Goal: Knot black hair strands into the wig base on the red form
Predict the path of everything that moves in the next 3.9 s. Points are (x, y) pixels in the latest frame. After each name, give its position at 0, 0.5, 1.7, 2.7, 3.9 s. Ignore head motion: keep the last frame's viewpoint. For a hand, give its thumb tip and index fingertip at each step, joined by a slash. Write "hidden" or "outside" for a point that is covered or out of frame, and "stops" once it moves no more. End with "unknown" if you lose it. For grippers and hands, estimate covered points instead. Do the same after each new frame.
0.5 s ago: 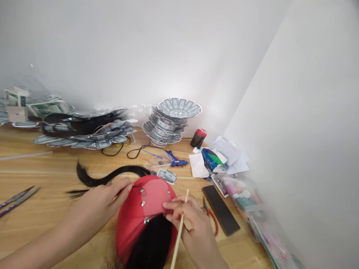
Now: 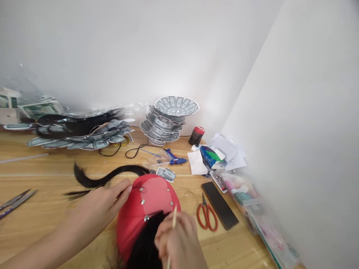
thin wooden stick tool: (172, 233) (187, 240) (209, 225) (225, 202) (225, 202)
thin strand of black hair: (133, 187) (132, 188) (177, 162) (187, 174) (189, 179)
right hand: (160, 234)/(152, 251) (177, 225)/(180, 210) (190, 205)/(186, 196) (194, 168)/(192, 172) (194, 170)/(192, 178)

